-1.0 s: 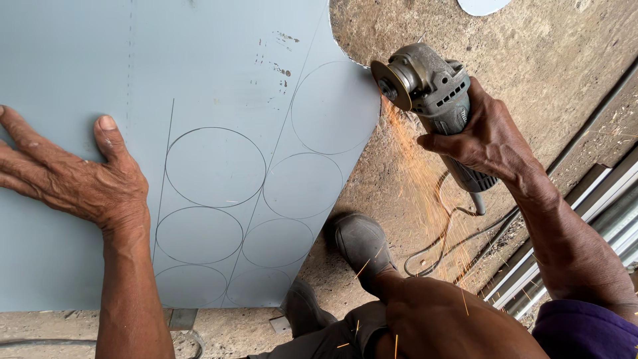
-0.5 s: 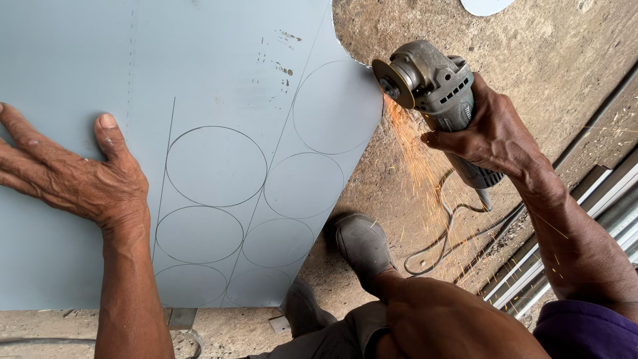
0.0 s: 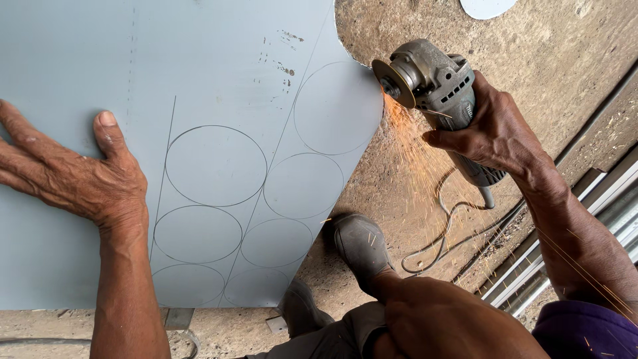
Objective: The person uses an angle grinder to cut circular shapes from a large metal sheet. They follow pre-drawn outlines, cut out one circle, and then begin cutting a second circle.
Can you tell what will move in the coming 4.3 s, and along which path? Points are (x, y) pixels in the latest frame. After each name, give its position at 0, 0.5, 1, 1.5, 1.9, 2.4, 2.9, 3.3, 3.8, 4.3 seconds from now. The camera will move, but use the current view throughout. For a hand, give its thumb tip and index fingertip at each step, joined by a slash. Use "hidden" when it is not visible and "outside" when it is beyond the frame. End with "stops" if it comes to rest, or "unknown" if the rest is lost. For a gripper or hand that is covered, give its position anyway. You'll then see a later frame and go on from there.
grey angle grinder: (448, 104) (449, 101) (450, 97) (449, 93) (576, 104) (444, 140) (437, 140) (435, 142) (434, 143) (436, 130)
left hand: (108, 124)/(5, 107) (111, 127)/(9, 110) (114, 132)/(13, 115) (112, 128)/(8, 112) (112, 133)/(7, 108) (109, 119)/(11, 108) (110, 133)/(16, 111) (108, 132)/(13, 112) (110, 134)/(16, 115) (109, 139)/(15, 123)
right hand: (429, 142)/(449, 86) (432, 137)/(449, 81) (434, 136)/(448, 75) (431, 129)/(443, 67) (524, 151)/(541, 86) (427, 172)/(439, 130) (419, 171)/(433, 124) (418, 172)/(436, 127) (416, 175)/(432, 128) (417, 164)/(436, 111)

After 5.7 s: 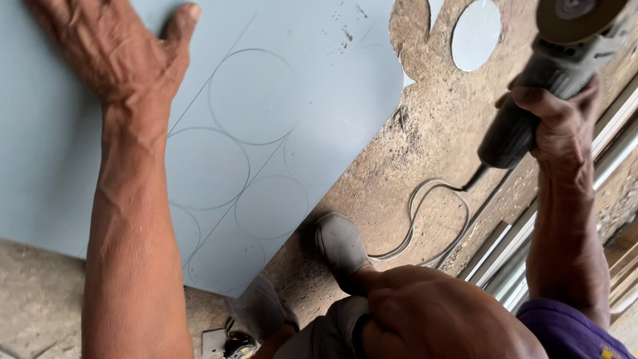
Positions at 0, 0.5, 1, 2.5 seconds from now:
grey angle grinder: (551, 70) outside hidden (436, 44)
large blue-grey metal sheet with drawn circles: (189, 105) hidden hidden (266, 127)
right hand: (519, 92)/(539, 60) outside (634, 34)/outside (438, 80)/(429, 37)

